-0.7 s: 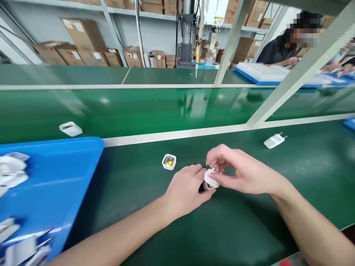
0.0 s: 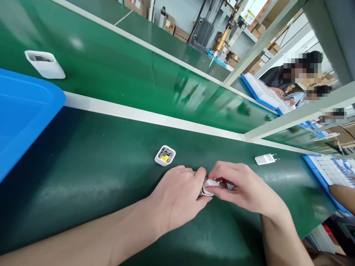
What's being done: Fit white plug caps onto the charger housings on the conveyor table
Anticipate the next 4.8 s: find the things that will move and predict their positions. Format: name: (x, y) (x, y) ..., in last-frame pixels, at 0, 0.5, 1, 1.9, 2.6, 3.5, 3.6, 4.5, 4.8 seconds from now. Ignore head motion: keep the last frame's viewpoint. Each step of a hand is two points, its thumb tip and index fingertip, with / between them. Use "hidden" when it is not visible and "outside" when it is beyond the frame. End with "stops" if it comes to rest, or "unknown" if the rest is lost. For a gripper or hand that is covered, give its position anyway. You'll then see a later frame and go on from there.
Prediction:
right hand: (210, 190)/(212, 188) (210, 192)/(214, 198) (211, 186)/(212, 189) (216, 184)/(215, 184) (221, 185)/(217, 185) (212, 188)/(210, 189) (212, 187)/(211, 190) (213, 187)/(212, 189) (219, 183)/(217, 184)

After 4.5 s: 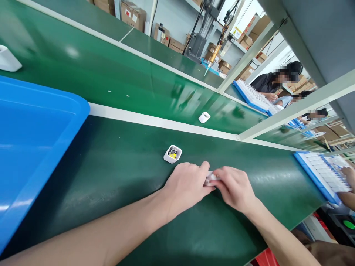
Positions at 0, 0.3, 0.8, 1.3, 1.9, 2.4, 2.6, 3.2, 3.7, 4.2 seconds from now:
white plug cap with metal prongs: (212, 177) (218, 176) (218, 175) (243, 141) (231, 142) (229, 168) (235, 175) (227, 169) (227, 181) (225, 181)
white open charger housing: (209, 181) (210, 180) (211, 179) (208, 168) (205, 165) (205, 160) (205, 158) (202, 155) stops
white open charger housing: (204, 117) (204, 117) (204, 117) (204, 117) (236, 135) (241, 160) (246, 163) (245, 157) (234, 166) (229, 167)
left hand: (212, 184)/(203, 178) (213, 187)/(203, 178) (212, 186)/(203, 178) (212, 173)/(216, 165) (209, 164)/(214, 166) (209, 157)/(211, 159) (208, 154)/(207, 160) (221, 173)/(222, 158) (215, 180)/(223, 172) (217, 182)/(222, 176)
right hand: (215, 178)/(214, 179) (220, 175)/(218, 175) (222, 176)/(220, 175) (237, 133)/(236, 133) (218, 141)/(219, 138) (217, 168)/(214, 160) (223, 177)/(220, 166) (222, 175)/(223, 168) (222, 188)/(223, 180) (222, 187)/(223, 182)

